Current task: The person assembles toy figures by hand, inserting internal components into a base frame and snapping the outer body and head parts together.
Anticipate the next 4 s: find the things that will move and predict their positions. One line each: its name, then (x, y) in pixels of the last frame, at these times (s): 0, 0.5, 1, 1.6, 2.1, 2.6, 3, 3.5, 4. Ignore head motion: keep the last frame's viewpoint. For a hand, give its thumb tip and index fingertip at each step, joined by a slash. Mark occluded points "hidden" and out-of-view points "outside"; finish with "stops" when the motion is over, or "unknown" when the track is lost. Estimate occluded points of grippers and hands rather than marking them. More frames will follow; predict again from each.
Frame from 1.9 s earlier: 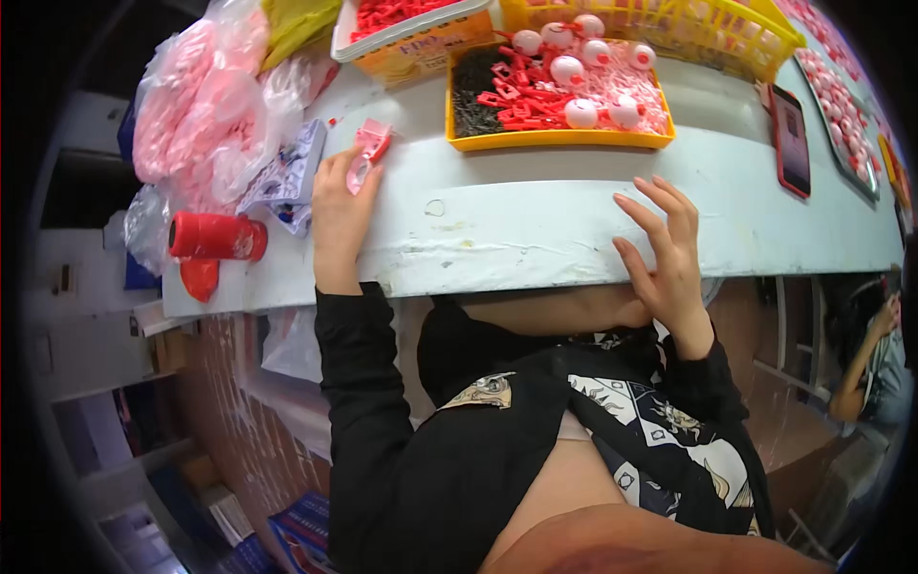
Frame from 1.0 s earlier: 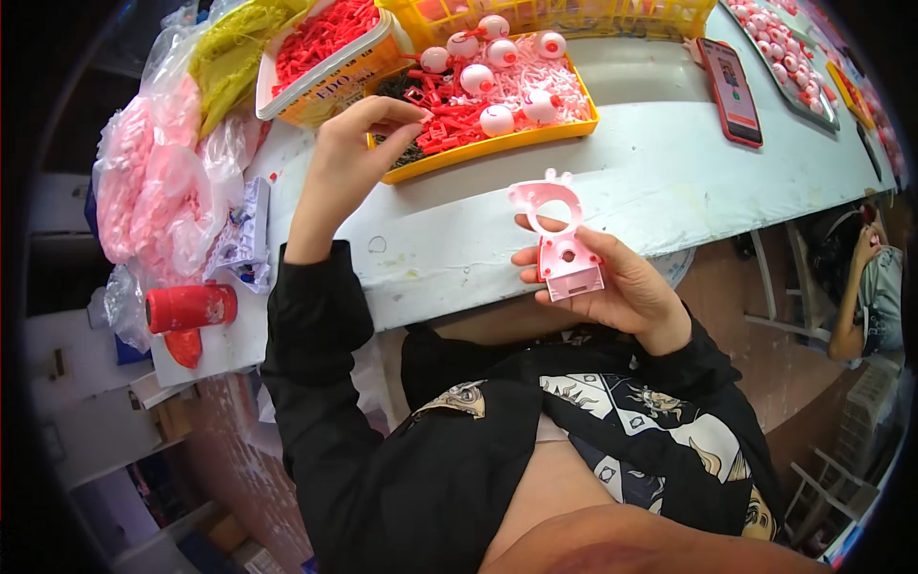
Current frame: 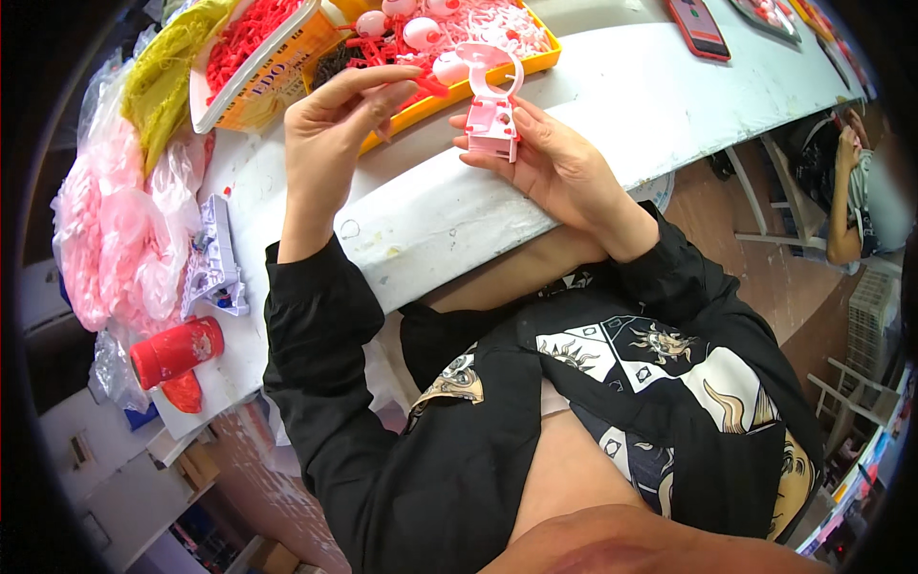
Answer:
pink pig-shaped toy frame: (492, 106) (487, 112) (487, 112) (499, 107) (511, 97) (501, 103) (489, 116) (490, 129) (489, 128)
small red plastic lever: (427, 85) (475, 119) hidden hidden (511, 112) (503, 119) (493, 131) (489, 144) (488, 144)
pink ball head with red stem: (422, 32) (422, 32) (422, 32) (422, 32) (422, 32) (423, 39) (426, 57) (471, 93) (473, 97)
left hand: (394, 96)/(405, 70) (450, 128)/(453, 112) (472, 150)/(486, 125) (478, 148)/(500, 120) (400, 39)/(401, 23) (424, 38)/(438, 12) (421, 71)/(401, 35) (478, 109)/(450, 71) (479, 106)/(457, 81)
right hand: (524, 107)/(478, 99) (526, 109)/(476, 104) (522, 106)/(472, 109) (536, 103)/(479, 109) (552, 95)/(488, 95) (543, 105)/(481, 102) (540, 112)/(474, 109) (531, 125)/(470, 117) (531, 127)/(475, 110)

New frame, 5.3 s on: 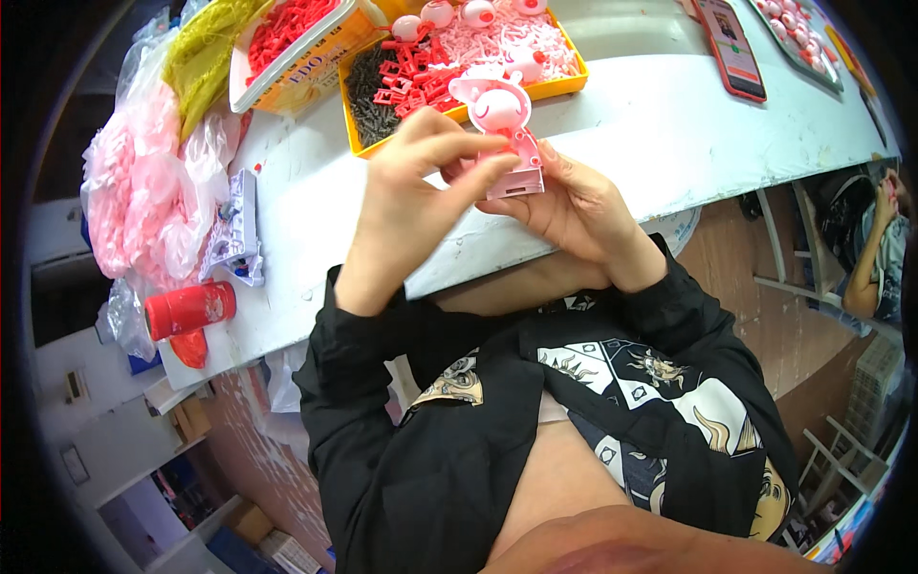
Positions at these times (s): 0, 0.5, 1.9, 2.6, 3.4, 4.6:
pink pig-shaped toy frame: (506, 138) (515, 130) (508, 133) (525, 121) (517, 122) (515, 125)
pink ball head with red stem: (496, 110) (516, 98) (503, 101) (529, 88) (523, 90) (516, 93)
small dark metal spring: hidden (386, 110) (512, 137) (523, 129) (512, 128) (511, 130)
thin pink toy arm: hidden hidden hidden hidden (445, 73) (483, 112)
left hand: (490, 153)/(491, 139) (380, 109)/(374, 100) (490, 146)/(504, 130) (438, 53)/(435, 38) (431, 67)/(433, 56) (454, 114)/(453, 102)
right hand: (548, 137)/(489, 142) (556, 133)/(493, 130) (549, 133)/(496, 132) (565, 130)/(506, 116) (557, 127)/(499, 122) (555, 127)/(496, 121)

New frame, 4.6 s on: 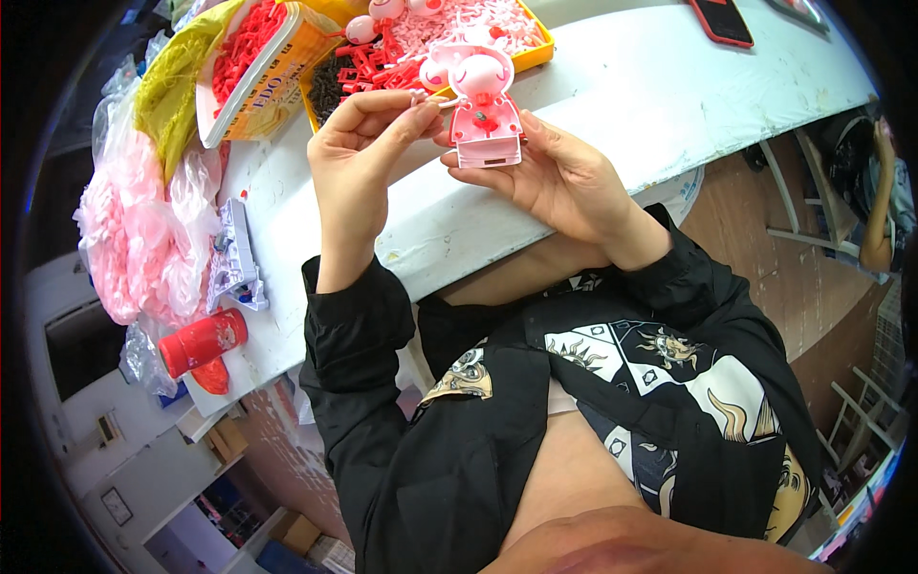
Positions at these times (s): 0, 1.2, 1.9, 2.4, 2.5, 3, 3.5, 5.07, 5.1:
pink pig-shaped toy frame: (483, 110) (476, 126) (476, 121) (476, 119) (477, 119) (474, 127) (468, 131) (472, 111) (473, 112)
pink ball head with red stem: (478, 77) (461, 94) (468, 80) (466, 79) (467, 79) (455, 92) (450, 93) (468, 76) (468, 77)
thin pink toy arm: (448, 103) (441, 131) (479, 95) (507, 93) (505, 91) (498, 98) (494, 100) (516, 108) (517, 108)
left hand: (416, 112)/(414, 99) (417, 154)/(429, 134) (450, 110)/(459, 88) (479, 121)/(485, 103) (477, 120)/(483, 102) (468, 152)/(483, 117) (473, 156)/(481, 125) (400, 168)/(392, 154) (415, 172)/(405, 157)
right hand: (526, 105)/(463, 110) (526, 110)/(455, 128) (523, 113)/(459, 122) (514, 113)/(454, 119) (514, 113)/(453, 118) (514, 123)/(453, 125) (513, 123)/(447, 125) (517, 113)/(465, 114) (517, 113)/(466, 114)

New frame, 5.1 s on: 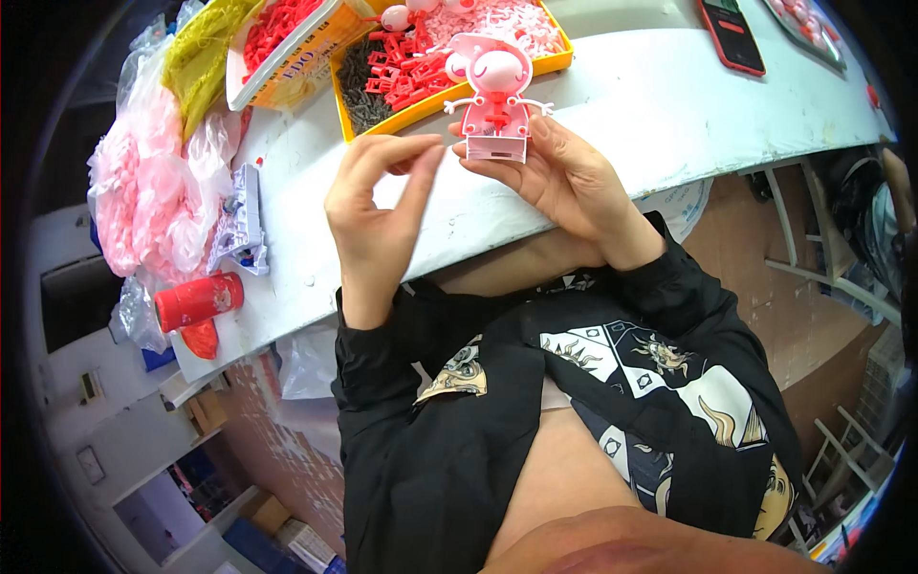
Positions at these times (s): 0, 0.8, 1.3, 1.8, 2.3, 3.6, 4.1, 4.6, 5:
pink pig-shaped toy frame: (496, 105) (500, 108) (532, 102) (518, 77) (566, 42) (511, 121) (505, 125) stops
pink ball head with red stem: (496, 72) (504, 77) (540, 77) (525, 75) (568, 39) (508, 87) (504, 91) stops
thin pink toy arm: (538, 106) (535, 118) (570, 118) (564, 106) (604, 85) (536, 118) (533, 125) (533, 116) (531, 118)
thin pink toy arm: (456, 105) (483, 101) (498, 99) (509, 75) (522, 48) hidden hidden hidden hidden
left hand: (435, 153)/(428, 137) (486, 130)/(475, 125) (495, 147)/(486, 135) (457, 145)/(460, 137) (463, 156)/(462, 142) (490, 138)/(498, 98) (486, 138)/(507, 101) (487, 135)/(501, 96) (494, 131)/(503, 93)
right hand: (537, 110)/(489, 106) (531, 121)/(488, 96) (532, 93)/(505, 90) (521, 88)/(518, 46) (538, 80)/(533, 40) (539, 137)/(497, 117) (539, 135)/(494, 123) (545, 127)/(493, 120) (542, 128)/(493, 122)

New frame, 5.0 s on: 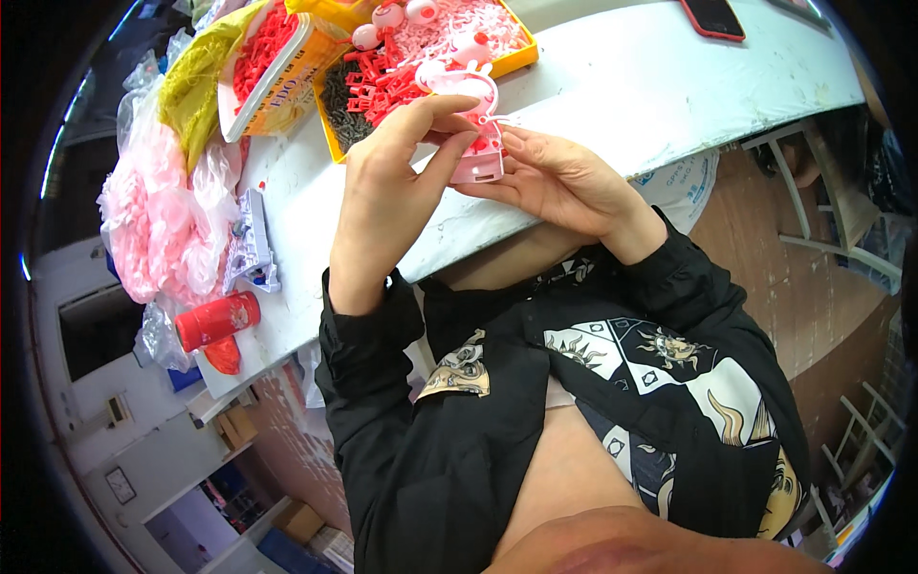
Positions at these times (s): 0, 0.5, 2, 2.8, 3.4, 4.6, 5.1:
pink pig-shaped toy frame: (475, 129) (477, 126) (479, 121) (475, 121) (479, 119) (489, 117) (491, 116)
pink ball head with red stem: (469, 93) (472, 92) (476, 88) (474, 85) (476, 85) (488, 84) (491, 80)
small dark metal spring: hidden hidden (438, 121) (463, 128) (478, 123) (487, 122) (487, 125)
thin pink toy arm: (503, 119) (507, 118) (516, 109) (509, 113) (515, 108) (523, 108) (523, 110)
left hand: (466, 138)/(469, 100) (453, 143)/(454, 126) (435, 131)/(437, 110) (452, 135)/(468, 96) (427, 114)/(434, 51) (223, 102)/(224, 96) (381, 109)/(379, 94)

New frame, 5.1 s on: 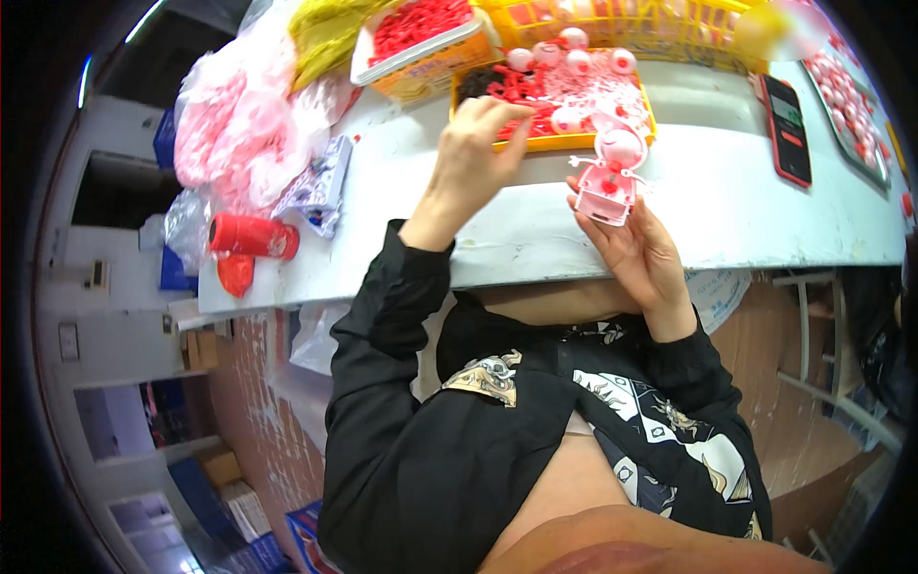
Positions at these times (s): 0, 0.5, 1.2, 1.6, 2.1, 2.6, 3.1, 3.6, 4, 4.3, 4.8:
pink pig-shaped toy frame: (611, 175) (609, 164) (547, 132) (498, 117) (489, 107) (502, 111) (493, 112) stops
pink ball head with red stem: (620, 146) (618, 138) (558, 107) (512, 97) (499, 92) stops
white woven sack of pink shells: (717, 296) (717, 296) (717, 296) (717, 296) (717, 296) (717, 296) (718, 307) (817, 325) (815, 338) (810, 337) (792, 367)
left hand: (523, 124)/(528, 111) (585, 230)/(585, 209) (543, 185)/(552, 180) (493, 158)/(501, 148) (494, 146)/(498, 135) (510, 159)/(503, 130) (500, 166)/(480, 126) (722, 372)/(756, 346) (729, 331)/(786, 320) (734, 325)/(748, 323) (681, 422)/(688, 399)
right hand: (639, 193)/(593, 170) (647, 186)/(609, 162) (639, 315)/(597, 291) (666, 205)/(651, 208) (663, 219)/(658, 219) (679, 230)/(681, 229) (736, 276)/(734, 272) (841, 369)/(834, 369) (803, 386)/(799, 388) (801, 390)/(794, 392) (805, 400)/(806, 406)

